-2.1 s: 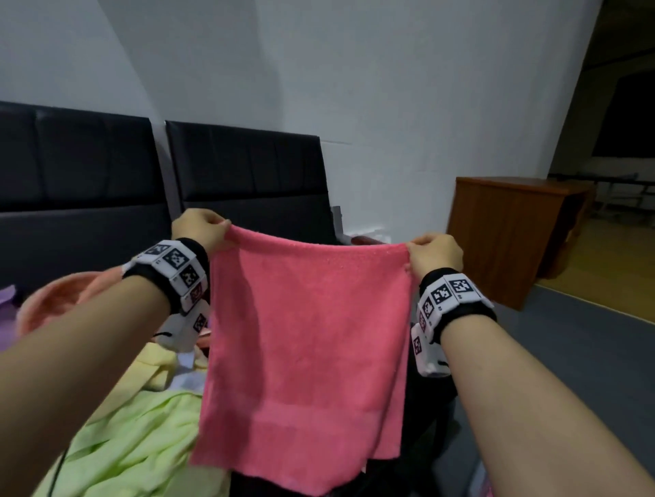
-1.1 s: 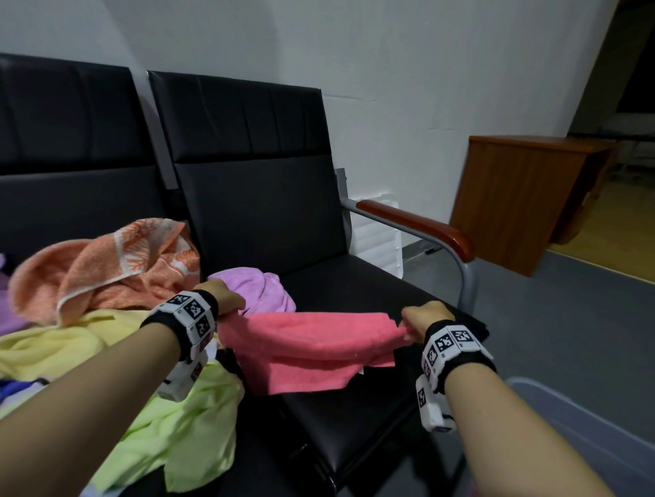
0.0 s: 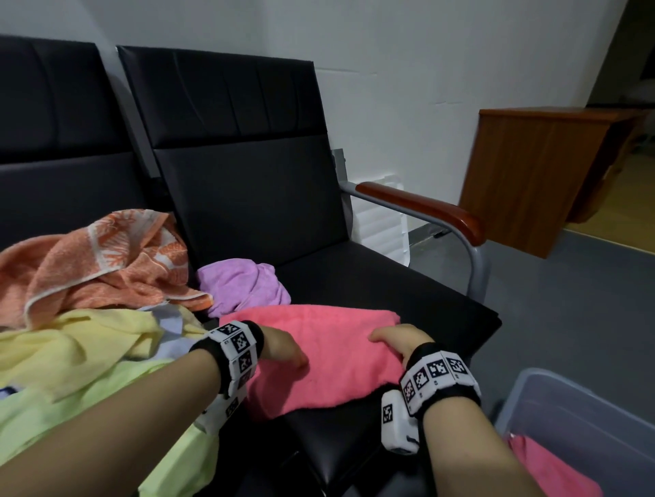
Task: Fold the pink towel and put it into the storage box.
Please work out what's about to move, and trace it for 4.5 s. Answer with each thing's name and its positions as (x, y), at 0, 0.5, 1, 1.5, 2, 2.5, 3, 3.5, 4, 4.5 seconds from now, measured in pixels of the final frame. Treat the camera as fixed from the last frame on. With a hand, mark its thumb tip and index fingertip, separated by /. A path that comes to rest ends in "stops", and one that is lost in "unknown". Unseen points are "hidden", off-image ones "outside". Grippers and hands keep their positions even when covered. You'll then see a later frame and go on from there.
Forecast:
pink towel: (322, 354) (378, 355) (337, 361) (331, 353) (341, 354) (339, 354) (326, 359) (328, 359) (337, 357) (359, 360)
left hand: (305, 366)/(295, 369) (371, 368)/(369, 359) (321, 331)/(325, 334) (312, 334)/(310, 336) (315, 344)/(285, 338) (322, 357)/(320, 341) (311, 323)/(317, 318) (299, 350)/(293, 346) (305, 351)/(286, 348) (324, 334)/(322, 327)
right hand: (369, 338)/(389, 335) (415, 318)/(415, 318) (347, 316)/(346, 320) (347, 326)/(346, 320) (381, 345)/(381, 345) (347, 358)/(356, 356) (319, 373)/(318, 361) (348, 341)/(343, 335) (372, 346)/(378, 351) (387, 346)/(385, 347)

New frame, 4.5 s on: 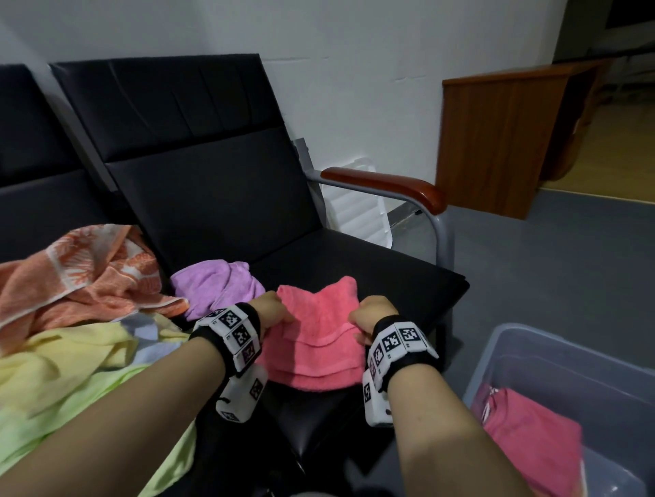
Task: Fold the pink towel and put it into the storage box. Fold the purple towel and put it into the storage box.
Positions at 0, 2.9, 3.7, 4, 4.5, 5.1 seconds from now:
pink towel: (317, 336) (533, 425) (514, 410) stops
purple towel: (216, 287) (216, 287) (216, 287) (216, 287) (232, 285) (247, 282)
left hand: (291, 319)/(290, 313) (521, 407)/(535, 412) (312, 298)/(319, 301) (261, 320)/(252, 303) unknown

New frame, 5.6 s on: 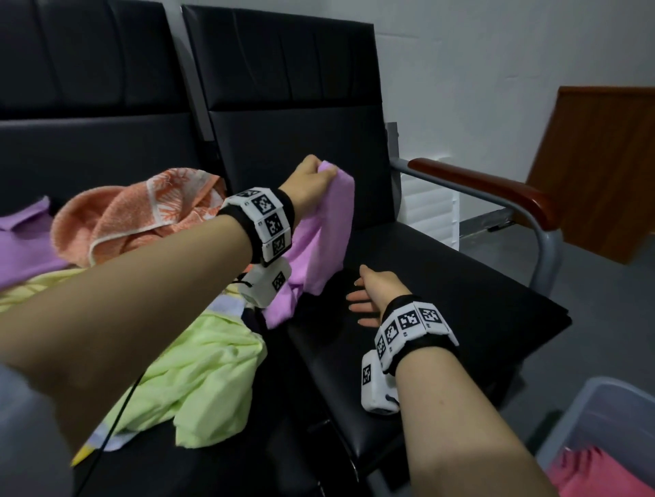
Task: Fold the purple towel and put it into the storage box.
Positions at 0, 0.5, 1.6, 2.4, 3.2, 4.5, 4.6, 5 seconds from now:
purple towel: (317, 241) (332, 237) (345, 290) (336, 315) (330, 328) (350, 300) (353, 301) (357, 316)
left hand: (330, 163)/(329, 173) (340, 118)/(341, 126) (371, 259)/(359, 244) (361, 239)/(356, 242) (378, 267)/(385, 272) (309, 192)/(297, 194) (312, 198)/(302, 202) (318, 256)/(316, 245)
right hand: (359, 268)/(353, 285) (370, 260)/(352, 274) (420, 226)/(426, 225) (366, 265)/(365, 266) (375, 253)/(365, 258) (468, 263)/(468, 281) (471, 262)/(469, 278) (478, 284)/(471, 280)

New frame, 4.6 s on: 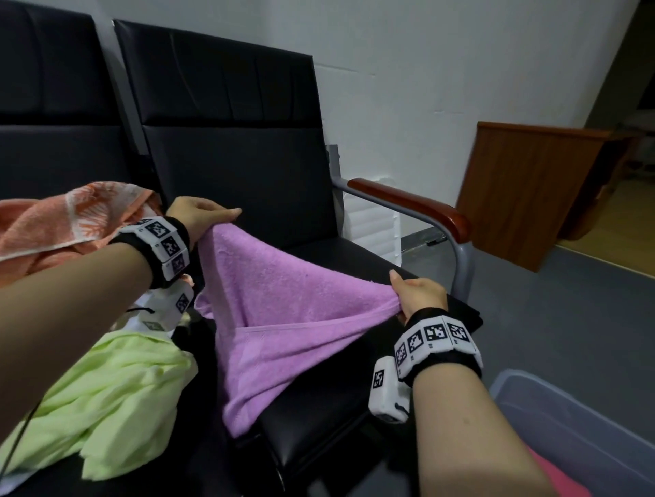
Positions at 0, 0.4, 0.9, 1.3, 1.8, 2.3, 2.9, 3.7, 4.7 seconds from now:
purple towel: (287, 313) (290, 326) (286, 308) (270, 282) (266, 242) (261, 223) (286, 243) (308, 287) (301, 333)
left hand: (244, 213)/(236, 217) (246, 269)/(248, 259) (232, 225)/(236, 226) (214, 175)/(218, 174) (179, 83)/(180, 80) (160, 27)/(155, 30) (148, 19)/(148, 32) (252, 186)/(247, 184) (220, 308)/(214, 307)
right hand: (391, 271)/(391, 286) (399, 291)/(395, 288) (408, 301)/(392, 282) (409, 273)/(393, 260) (430, 167)/(435, 161) (433, 127)/(449, 127) (467, 96)/(482, 108) (411, 213)/(414, 217) (379, 353)/(387, 342)

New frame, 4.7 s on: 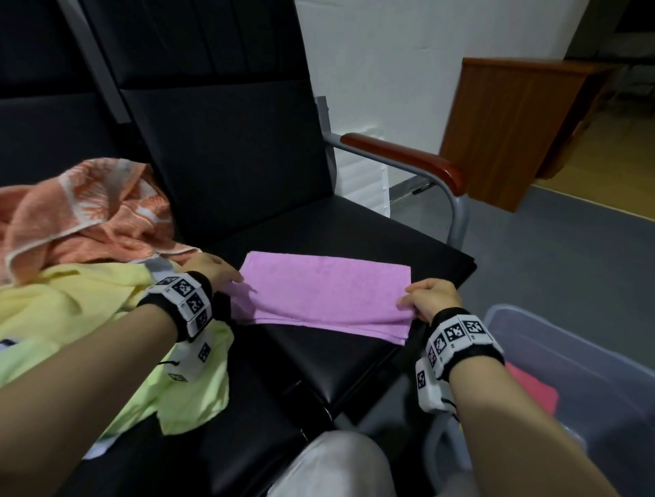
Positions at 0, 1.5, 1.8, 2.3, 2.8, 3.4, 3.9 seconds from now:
purple towel: (323, 294) (379, 305) (345, 314) (338, 305) (344, 307) (398, 311) (490, 334)
left hand: (243, 279)/(238, 278) (376, 295)/(380, 307) (329, 269)/(340, 291) (319, 295)/(309, 297) (328, 306)/(301, 301) (392, 286)/(373, 277) (484, 308)/(473, 301)
right hand: (396, 304)/(401, 295) (396, 251)/(403, 254) (350, 258)/(357, 266) (340, 278)/(337, 286) (375, 306)/(385, 308) (427, 314)/(426, 310) (519, 334)/(524, 339)

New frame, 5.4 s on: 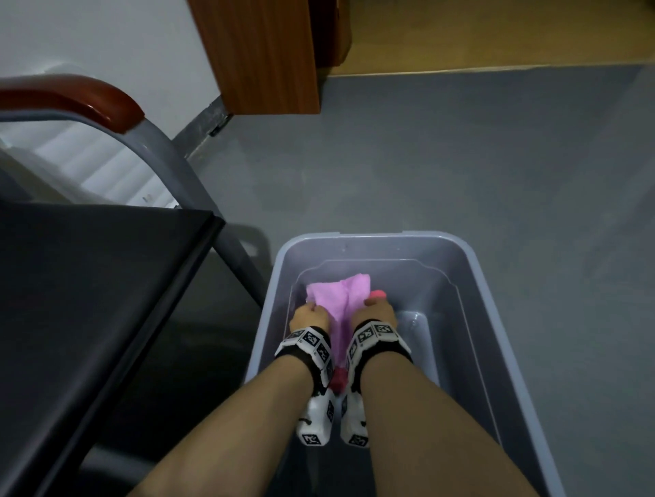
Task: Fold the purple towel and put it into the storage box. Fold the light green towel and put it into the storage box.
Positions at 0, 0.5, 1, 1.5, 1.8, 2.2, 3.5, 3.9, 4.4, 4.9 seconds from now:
purple towel: (340, 305) (337, 307) (308, 388) stops
left hand: (317, 309)/(316, 305) (338, 315)/(340, 321) (294, 319)/(299, 346) outside outside outside unknown

